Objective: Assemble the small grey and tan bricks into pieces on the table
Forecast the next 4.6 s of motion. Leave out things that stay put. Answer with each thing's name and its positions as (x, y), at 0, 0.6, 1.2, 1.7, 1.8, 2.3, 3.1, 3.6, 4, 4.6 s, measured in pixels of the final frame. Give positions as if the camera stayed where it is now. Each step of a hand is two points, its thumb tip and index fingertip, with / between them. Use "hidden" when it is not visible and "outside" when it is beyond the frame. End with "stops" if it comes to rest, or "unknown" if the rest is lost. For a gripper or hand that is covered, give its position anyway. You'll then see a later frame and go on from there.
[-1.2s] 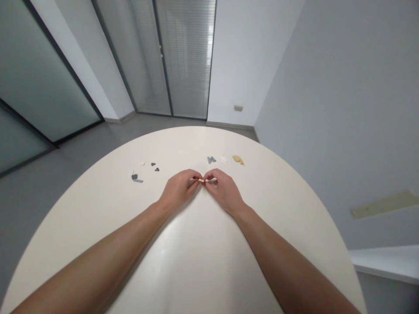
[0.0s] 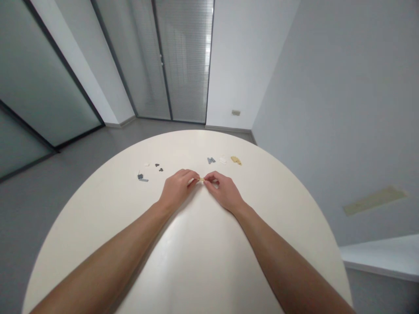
small tan brick piece: (202, 180) (205, 179) (240, 162) stops
long thin grey brick: (145, 180) (145, 180) (145, 180) (145, 180) (145, 180) (145, 180) (145, 180) (144, 180) (155, 178) (177, 179)
left hand: (195, 181)/(198, 181) (197, 182)/(198, 177) (196, 182)/(199, 181) (196, 182)/(199, 181) (196, 182)/(199, 181) (196, 182)/(199, 181) (195, 181)/(198, 180) (182, 176)/(174, 170) (191, 180)/(183, 171) (199, 186)/(205, 179)
right hand: (206, 182)/(204, 181) (210, 181)/(210, 181) (242, 163)/(243, 163) (240, 159)/(242, 160) (239, 159)/(242, 160) (238, 160)/(240, 160) (228, 175)/(231, 170) stops

